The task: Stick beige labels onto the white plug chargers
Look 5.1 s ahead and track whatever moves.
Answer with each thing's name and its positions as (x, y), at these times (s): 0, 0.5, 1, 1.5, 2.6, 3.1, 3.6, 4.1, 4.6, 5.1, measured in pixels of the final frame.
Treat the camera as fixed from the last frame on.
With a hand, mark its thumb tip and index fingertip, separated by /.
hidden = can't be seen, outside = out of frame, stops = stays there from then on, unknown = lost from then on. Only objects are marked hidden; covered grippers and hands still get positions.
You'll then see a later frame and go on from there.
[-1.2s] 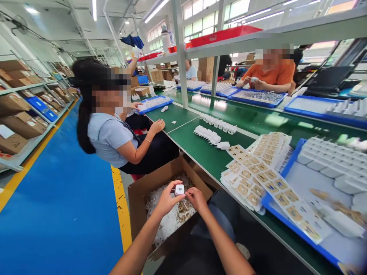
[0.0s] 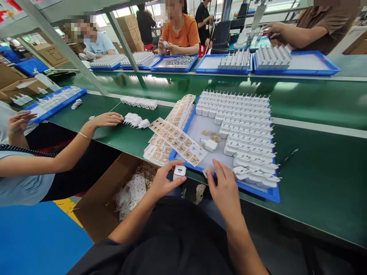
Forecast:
white plug charger: (179, 172) (181, 172) (174, 171) (162, 167) (160, 170) (160, 171) (160, 171) (159, 171) (159, 167) (159, 170)
beige label: (208, 172) (209, 176) (174, 180) (155, 177) (156, 168) (156, 168) (155, 168) (155, 169) (156, 167) (155, 171)
left hand: (184, 177)/(182, 164) (187, 179)/(184, 164) (177, 181)/(176, 163) (165, 176)/(162, 160) (167, 181)/(162, 162) (167, 181)/(162, 163) (166, 180)/(161, 163) (167, 179)/(161, 164) (165, 176)/(156, 164) (166, 176)/(156, 170)
right hand: (210, 172)/(211, 160) (214, 175)/(215, 167) (182, 175)/(186, 163) (165, 173)/(170, 162) (165, 166)/(172, 154) (166, 167)/(171, 155) (165, 169)/(169, 156) (165, 169)/(168, 155) (158, 174)/(162, 161) (161, 168)/(160, 165)

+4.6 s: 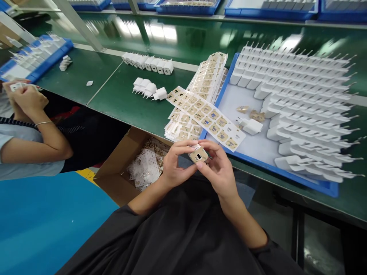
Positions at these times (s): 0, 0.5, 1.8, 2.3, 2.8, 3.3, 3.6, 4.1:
white plug charger: (197, 154) (197, 157) (124, 128) (119, 82) (137, 81) (136, 81) (131, 76) (132, 80)
left hand: (203, 164)/(194, 151) (204, 164)/(197, 159) (128, 128)/(121, 121) (126, 84)/(121, 77) (131, 76)/(131, 74) (137, 82)/(135, 75) (131, 78)/(127, 68) (131, 81)/(132, 76)
right hand: (197, 162)/(202, 146) (200, 155)/(200, 152) (150, 160)/(152, 159) (155, 163)/(156, 163) (147, 170)/(140, 168) (169, 95)/(163, 87) (166, 95)/(159, 86) (161, 95)/(153, 83)

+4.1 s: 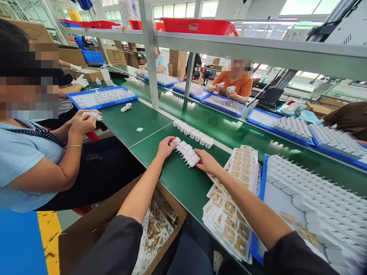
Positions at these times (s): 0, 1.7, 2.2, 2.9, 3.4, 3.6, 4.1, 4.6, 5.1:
white plug charger: (176, 142) (159, 136) (159, 136) (159, 136) (159, 136) (159, 136) (159, 136) hidden hidden
white plug charger: (311, 256) (311, 256) (311, 256) (311, 256) (311, 256) (311, 256) outside outside outside
white plug charger: (194, 160) (178, 148) stops
row of white plug chargers: (186, 151) (171, 141) stops
sheet of beige labels: (251, 216) (251, 216) (251, 216) (255, 223) (253, 221) (253, 216) stops
left hand: (175, 142)/(176, 139) outside outside outside (277, 274)/(283, 272) (287, 263)/(291, 256) outside/(340, 269) outside outside
right hand: (197, 164)/(192, 151) outside/(297, 271) outside outside outside outside outside outside outside

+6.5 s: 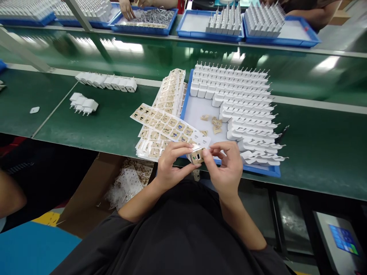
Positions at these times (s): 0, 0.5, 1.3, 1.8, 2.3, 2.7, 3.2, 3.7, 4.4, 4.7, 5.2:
white plug charger: (196, 155) (196, 151) (132, 138) (97, 110) (98, 101) (97, 100) (98, 104) stops
sheet of beige labels: (169, 127) (169, 127) (169, 127) (169, 127) (169, 127) (169, 127) (170, 134) (174, 142) (172, 137) (174, 133) (175, 133)
beige label: (197, 157) (196, 160) (149, 189) hidden hidden hidden hidden hidden hidden hidden hidden
beige label: hidden hidden hidden hidden hidden hidden hidden hidden (195, 137) (202, 163) (200, 204)
left hand: (198, 164)/(193, 152) (199, 161)/(194, 158) (141, 143)/(129, 134) (105, 113)/(97, 105) (105, 104)/(96, 90) (105, 102)/(100, 94) (182, 129)/(188, 121) (189, 135)/(192, 132) (192, 129)/(193, 126) (202, 127)/(205, 125) (248, 164)/(245, 152)
right hand: (207, 150)/(210, 149) (200, 155)/(202, 152) (149, 183)/(144, 184) (139, 183)/(141, 182) (142, 187)/(138, 189) (176, 151)/(171, 145) (197, 135)/(194, 131) (194, 139)/(193, 135) (199, 137)/(196, 137) (210, 163)/(205, 164) (207, 202)/(203, 205)

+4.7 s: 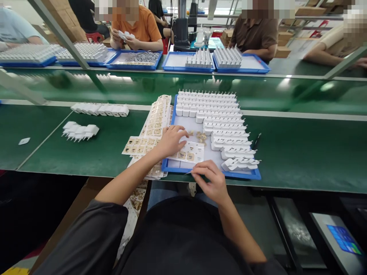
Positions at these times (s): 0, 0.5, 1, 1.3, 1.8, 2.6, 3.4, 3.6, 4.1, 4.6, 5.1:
white plug charger: (227, 164) (230, 163) (182, 171) (176, 178) (174, 179) (173, 180) (175, 173) (174, 172) (172, 180) stops
beige label: (189, 173) (189, 212) (181, 196) (175, 192) (184, 181) (178, 179) (181, 184) (182, 186) (180, 180) (179, 180) (177, 182)
left hand: (188, 141)/(190, 139) (231, 170)/(227, 159) (180, 174)/(179, 163) (182, 188)/(179, 171) (178, 187)/(177, 170) (177, 187)/(178, 171) (171, 166)/(177, 164) (180, 181)/(179, 165) (180, 191)/(178, 170) (180, 191)/(178, 172) (181, 192)/(177, 175)
right hand: (195, 172)/(191, 173) (195, 209)/(191, 212) (189, 189)/(189, 191) (182, 186)/(182, 187) (188, 175)/(189, 175) (184, 173)/(184, 174) (186, 175)/(188, 175) (187, 178)/(189, 178) (186, 173)/(187, 174) (184, 173)/(185, 175) (182, 170)/(185, 168)

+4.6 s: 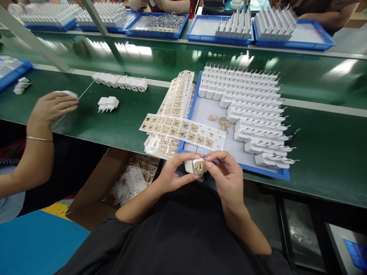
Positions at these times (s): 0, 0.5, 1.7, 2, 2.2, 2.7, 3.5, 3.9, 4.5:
white plug charger: (194, 166) (194, 167) (191, 161) (186, 159) (187, 160) (186, 162) (127, 141) (110, 135) (108, 98)
beige label: (200, 167) (196, 168) (193, 160) (191, 160) (193, 161) (191, 165) (163, 186) hidden hidden
left hand: (198, 178)/(199, 158) (199, 178)/(197, 161) (195, 171)/(191, 155) (192, 169)/(189, 155) (193, 168)/(191, 159) (192, 169)/(190, 159) (149, 147)/(142, 137) (128, 135)/(123, 128) (121, 99)/(114, 94)
right hand: (206, 161)/(207, 163) (203, 157)/(207, 155) (198, 162)/(198, 163) (192, 161)/(193, 150) (188, 161)/(189, 155) (192, 157)/(192, 156) (160, 180)/(160, 180) (141, 170)/(142, 167) (153, 178)/(152, 179)

